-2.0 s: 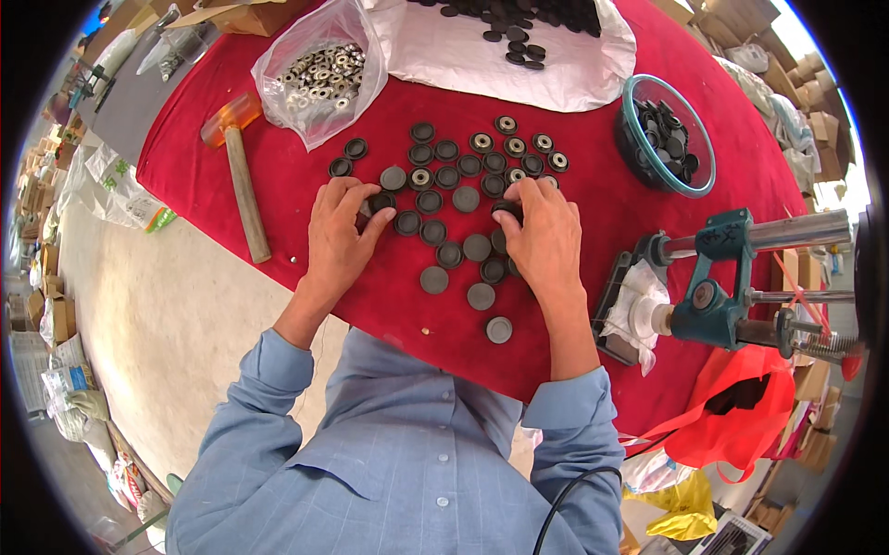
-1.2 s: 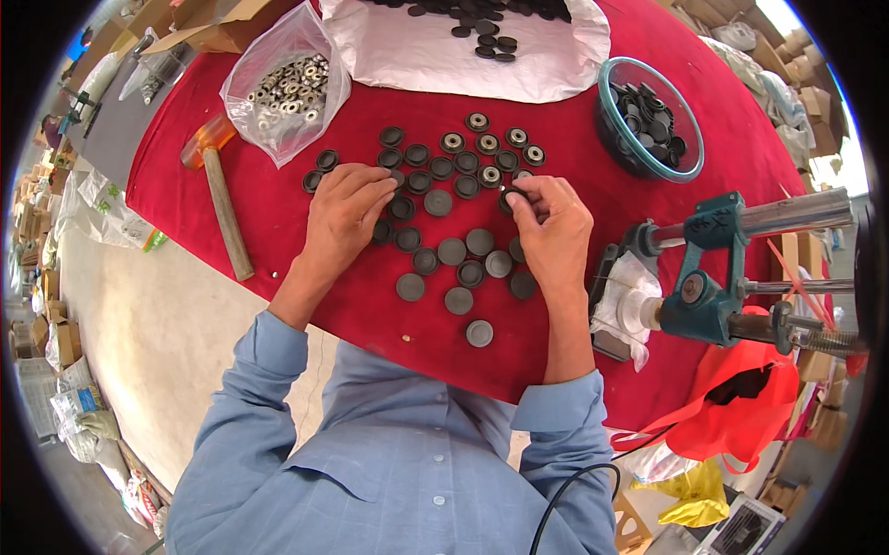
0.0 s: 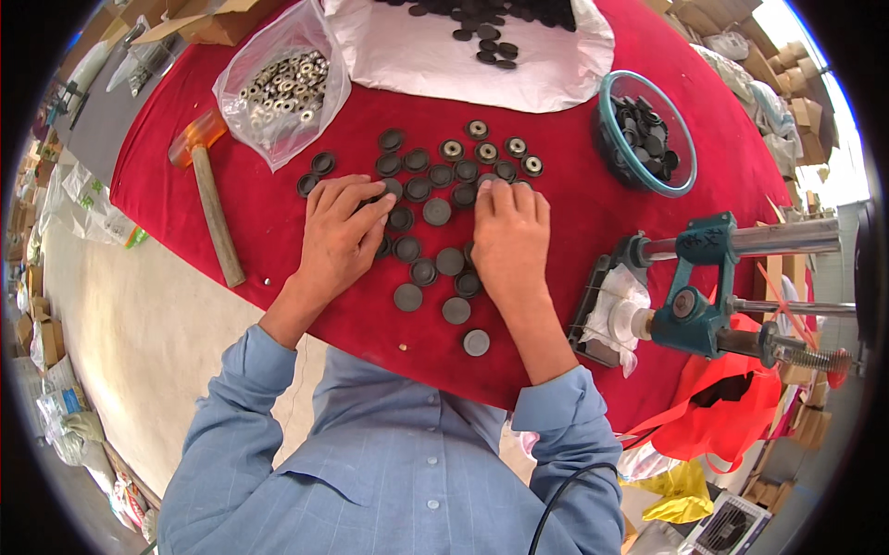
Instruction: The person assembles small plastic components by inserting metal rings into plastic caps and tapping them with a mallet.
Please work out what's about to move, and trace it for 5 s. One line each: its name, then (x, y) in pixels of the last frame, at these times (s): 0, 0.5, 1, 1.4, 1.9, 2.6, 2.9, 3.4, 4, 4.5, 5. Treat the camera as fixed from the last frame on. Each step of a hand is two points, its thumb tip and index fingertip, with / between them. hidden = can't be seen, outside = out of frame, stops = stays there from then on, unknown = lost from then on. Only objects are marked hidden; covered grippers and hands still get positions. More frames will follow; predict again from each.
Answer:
black plastic cap: (378, 196) (364, 195) stops
black plastic cap: (504, 169) (508, 168) (545, 181) (520, 189) stops
black plastic cap: hidden hidden (459, 169) (461, 173) (442, 134) (453, 152) stops
black plastic cap: hidden hidden hidden hidden (458, 203) (458, 203) (453, 203) (485, 191) (527, 165) stops
black plastic cap: hidden hidden hidden hidden hidden hidden hidden (434, 177) (446, 159) (468, 141) (485, 149)
left hand: (379, 217)/(391, 198) (386, 227)/(387, 205) (453, 177)/(463, 156) (457, 181)/(463, 159) (440, 140)/(445, 120) (438, 172)/(456, 155) (432, 172)/(447, 148) (427, 187)/(428, 162) (446, 169)/(450, 149) (471, 147)/(480, 128) (473, 156)/(486, 143)
right hand: (489, 214)/(487, 185) (508, 176)/(511, 157) (543, 189)/(549, 175) (529, 198)/(524, 184) (526, 224)/(518, 191) (531, 216)/(530, 187) (461, 211)/(463, 182) (490, 192)/(497, 173) (537, 170)/(538, 157) (529, 195)/(522, 169) (530, 191)/(522, 169)

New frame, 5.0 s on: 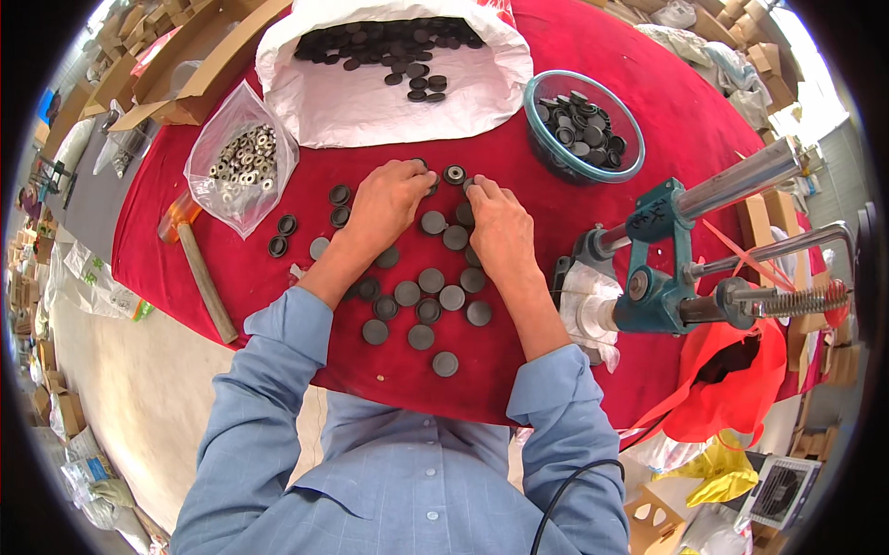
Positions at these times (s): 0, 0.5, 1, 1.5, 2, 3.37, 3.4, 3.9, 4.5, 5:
black plastic cap: hidden hidden hidden (373, 235) (455, 174) stops
black plastic cap: hidden hidden hidden (322, 247) (366, 212) (402, 158) (403, 158) (417, 165) stops
bunch of black plastic caps: (283, 236) (283, 236) (283, 236) (283, 236) (283, 236) (283, 236) (283, 236) (283, 236) (283, 236) (299, 217)
left hand: (422, 191)/(432, 176) (417, 201)/(431, 182) (379, 176)/(394, 149) (320, 249)/(317, 226) (370, 221)/(373, 200) (403, 162)/(405, 148) (406, 161)/(409, 147) (411, 175)/(420, 162) (419, 197)/(422, 166) (305, 210)/(298, 186)
right hand: (482, 211)/(471, 192) (479, 214)/(473, 192) (493, 197)/(488, 173) (373, 241)/(382, 219) (457, 179)/(461, 167) (463, 195)/(459, 170) (463, 195)/(460, 170) (463, 196)/(457, 171) (461, 201)/(460, 170) (489, 253)/(486, 224)

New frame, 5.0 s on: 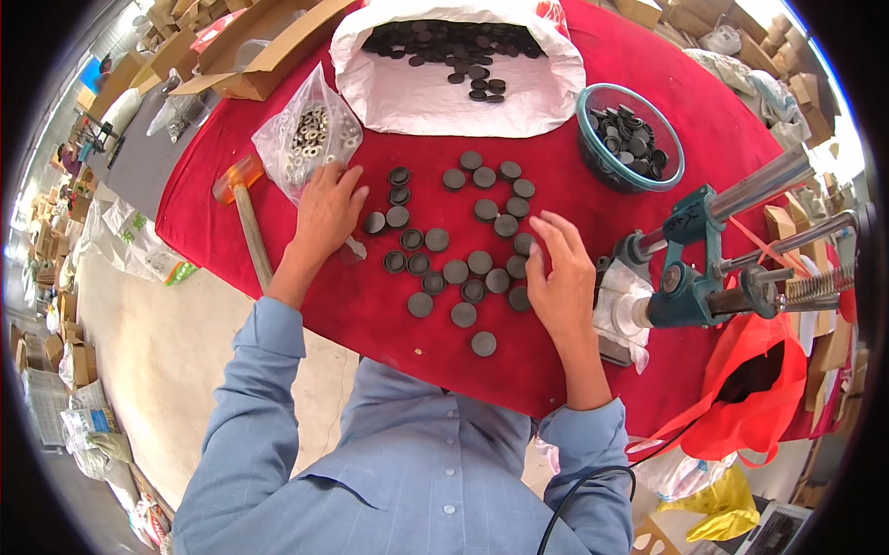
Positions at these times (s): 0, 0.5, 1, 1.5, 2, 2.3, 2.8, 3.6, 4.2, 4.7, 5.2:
bunch of black plastic caps: (360, 192) (379, 178) (395, 182) (520, 113) hidden hidden hidden hidden hidden hidden hidden
handful of black plastic caps: (411, 261) (411, 261) (411, 261) (411, 261) (411, 261) (411, 261) (405, 257) (418, 267) (425, 274) (412, 284) (442, 281)
left hand: (365, 188)/(361, 165) (390, 171)/(369, 170) (399, 184)/(395, 164) (532, 86)/(522, 104) (459, 157)/(453, 152) (380, 275)/(379, 253) (398, 268)/(398, 249) (412, 269)/(410, 248) (420, 285)/(420, 260) (409, 294)/(407, 268) (423, 262)/(427, 243)
right hand: (538, 245)/(537, 218) (537, 256)/(532, 238) (542, 257)/(538, 240) (534, 260)/(532, 247) (530, 257)/(528, 244) (486, 222)/(480, 204) (494, 239)/(490, 220) (484, 303)/(482, 288) (444, 289)/(442, 267) (442, 304)/(441, 291) (470, 255)/(445, 251)

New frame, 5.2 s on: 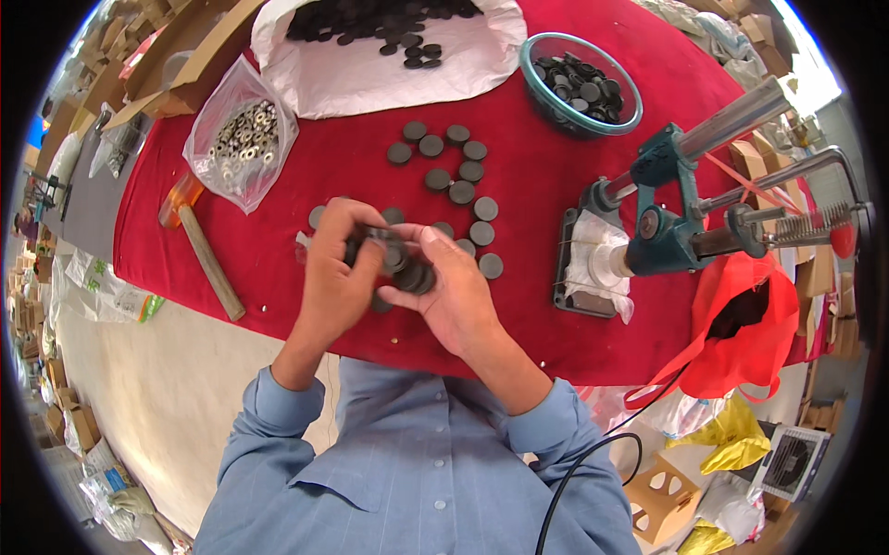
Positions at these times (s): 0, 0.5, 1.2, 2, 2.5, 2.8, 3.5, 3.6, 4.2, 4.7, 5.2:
black plastic cap: (428, 295) (428, 295) (428, 295) (428, 295) (418, 261) (439, 269) stops
black plastic cap: (381, 301) (381, 301) (381, 301) (368, 275) (383, 252) (390, 250) hidden hidden hidden hidden hidden
black plastic cap: (490, 265) (490, 265) (490, 265) (480, 243) (489, 265) (492, 278) stops
black plastic cap: (399, 153) (399, 153) (399, 153) (399, 153) (386, 186) hidden hidden hidden hidden hidden hidden
black plastic cap: (431, 144) (431, 144) (431, 144) (431, 144) (407, 197) hidden hidden hidden hidden hidden hidden
handful of black plastic caps: (400, 264) (504, 169) hidden hidden hidden hidden hidden hidden hidden hidden hidden
left hand: (377, 247)/(377, 227) (412, 262)/(401, 203) (397, 312)/(336, 221) (391, 299)/(328, 200) (416, 282)/(377, 173) (429, 284)/(403, 177) (437, 282)/(437, 211) (435, 280)/(437, 215) (436, 270)/(449, 219) (420, 253)/(429, 227) (400, 235)/(404, 214)
right hand: (424, 230)/(397, 230) (553, 144)/(514, 130) (465, 310)/(517, 241) (462, 181)/(503, 131) (405, 184)/(389, 167) (492, 176)/(492, 155) (519, 250)/(516, 226) (516, 248)/(515, 222) (503, 238)/(506, 220) (494, 222)/(506, 224) (503, 210)/(503, 203)

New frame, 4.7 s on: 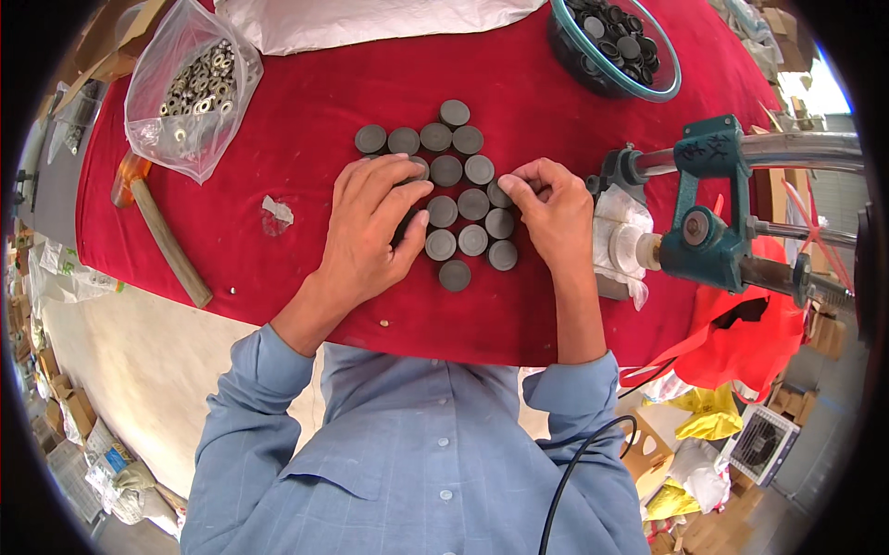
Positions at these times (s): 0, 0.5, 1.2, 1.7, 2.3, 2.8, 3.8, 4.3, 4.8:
left hand: (414, 215)/(427, 187) (390, 194)/(396, 171) (378, 188)/(381, 164) (359, 170)/(357, 128) (379, 192)/(374, 136) (375, 226)/(368, 160) (403, 276)/(416, 224) (413, 275)/(427, 231) (404, 285)/(364, 207)
right hand: (502, 180)/(514, 182) (517, 170)/(517, 160) (475, 186)/(461, 164) (544, 227)/(533, 189) (530, 237)/(524, 199) (525, 235)/(520, 203) (520, 235)/(514, 209) (521, 232)/(517, 205) (449, 292)/(531, 197)

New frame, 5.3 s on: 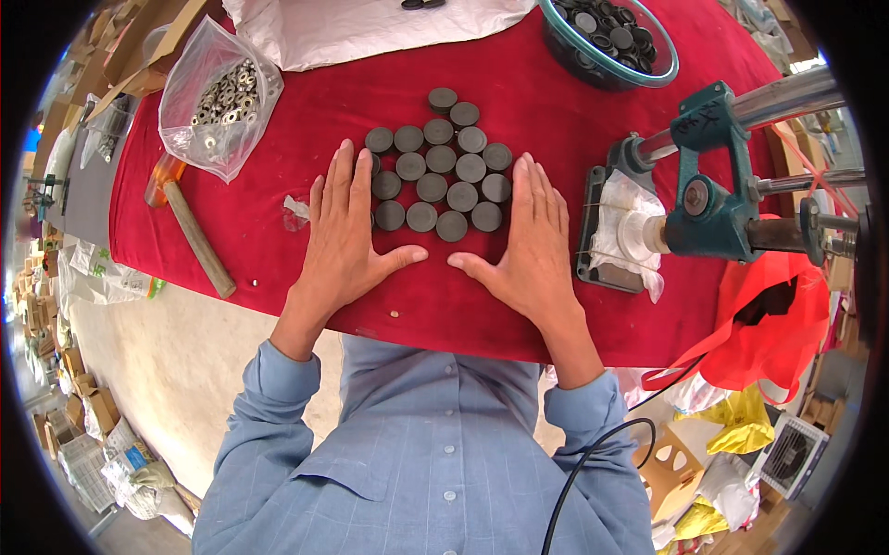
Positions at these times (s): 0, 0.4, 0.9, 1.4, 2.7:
left hand: (418, 252)/(366, 147) (431, 232)/(382, 138) (449, 161)/(441, 101) (440, 168)/(434, 106) (450, 220)/(448, 146)
right hand: (452, 255)/(523, 160) (480, 249)/(530, 176) (497, 231)/(524, 181) stops

